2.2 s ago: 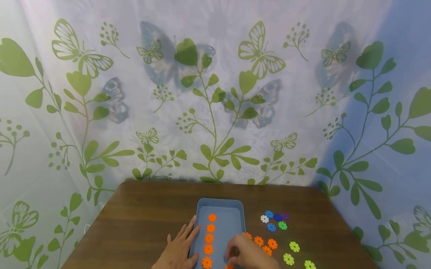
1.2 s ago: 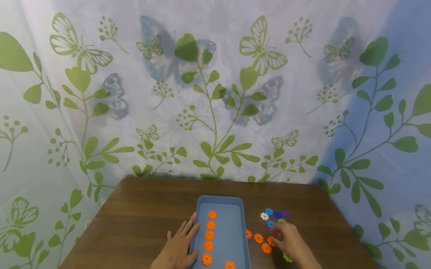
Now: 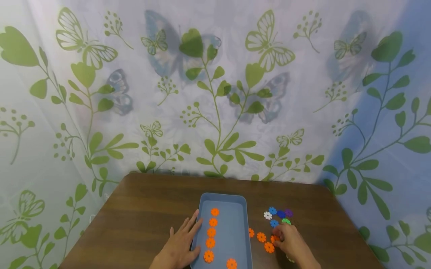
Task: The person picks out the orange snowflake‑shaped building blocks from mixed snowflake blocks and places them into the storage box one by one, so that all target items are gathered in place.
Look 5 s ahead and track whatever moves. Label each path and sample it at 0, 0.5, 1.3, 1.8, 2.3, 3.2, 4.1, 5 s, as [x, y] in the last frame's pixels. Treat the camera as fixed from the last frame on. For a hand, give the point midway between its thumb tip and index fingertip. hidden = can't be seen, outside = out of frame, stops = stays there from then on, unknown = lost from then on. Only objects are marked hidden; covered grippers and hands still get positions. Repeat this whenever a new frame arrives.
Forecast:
orange snowflake block: [274, 239] [275, 241] [277, 241] [276, 237] [270, 231] [243, 226] [228, 236] [229, 246]
right hand: [276, 241] [277, 244] [279, 245] [279, 240] [273, 234] [244, 230] [231, 238] [231, 247]

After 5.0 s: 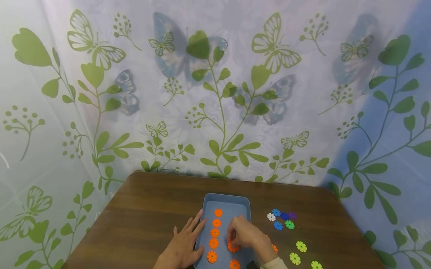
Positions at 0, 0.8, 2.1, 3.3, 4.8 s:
right hand: [235, 247] [235, 249] [269, 235] [275, 249] [276, 255]

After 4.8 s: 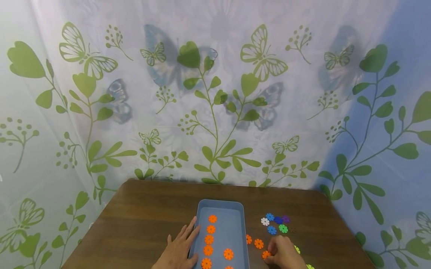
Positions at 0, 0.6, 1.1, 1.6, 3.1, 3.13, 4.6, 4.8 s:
orange snowflake block: [267, 256] [268, 256] [268, 248] [264, 239] [236, 230] [236, 230] [228, 239] [228, 241]
right hand: [270, 259] [273, 256] [273, 249] [268, 240] [238, 231] [237, 232] [231, 238] [230, 241]

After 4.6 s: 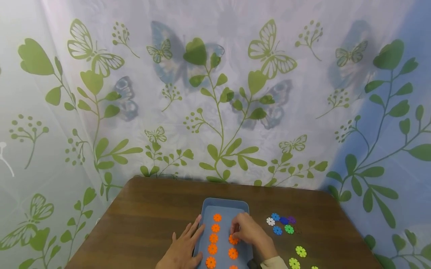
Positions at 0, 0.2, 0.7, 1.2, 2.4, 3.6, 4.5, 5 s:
right hand: [236, 238] [235, 241] [236, 242] [235, 241] [254, 222] [269, 235] [268, 247] [268, 246]

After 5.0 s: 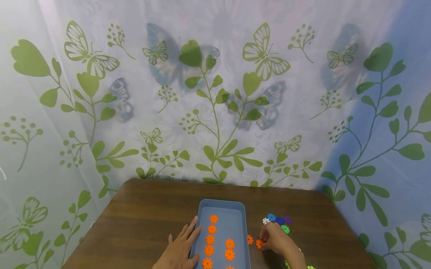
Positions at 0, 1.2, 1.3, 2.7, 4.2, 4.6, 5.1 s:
orange snowflake block: [259, 244] [262, 240] [263, 238] [245, 222] [228, 228] stops
right hand: [264, 246] [267, 240] [267, 239] [247, 222] [231, 227] stops

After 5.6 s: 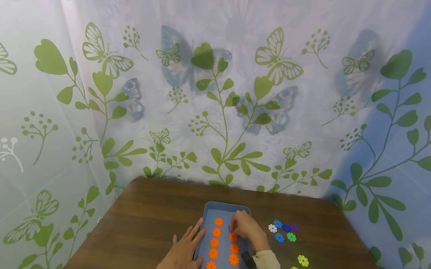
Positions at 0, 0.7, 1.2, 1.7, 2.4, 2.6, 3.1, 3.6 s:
right hand: [236, 235] [236, 224] [248, 222] [262, 226] [259, 231] [258, 232] [256, 238] [254, 242]

